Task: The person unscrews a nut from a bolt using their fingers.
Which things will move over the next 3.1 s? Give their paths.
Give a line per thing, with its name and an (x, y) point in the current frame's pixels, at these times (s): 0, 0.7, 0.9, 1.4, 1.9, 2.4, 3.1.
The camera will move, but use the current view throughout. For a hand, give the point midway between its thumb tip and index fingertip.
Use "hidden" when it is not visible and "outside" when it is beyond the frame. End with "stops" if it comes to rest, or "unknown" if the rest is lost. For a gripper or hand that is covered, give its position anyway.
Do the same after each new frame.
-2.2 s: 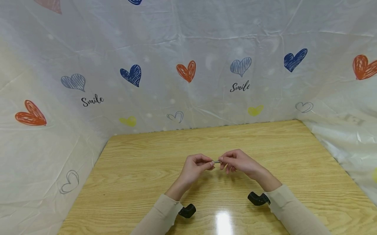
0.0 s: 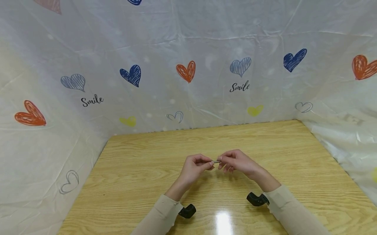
right hand: (206, 158) (206, 160) (206, 159) (206, 159) (208, 161) (210, 166) (209, 166)

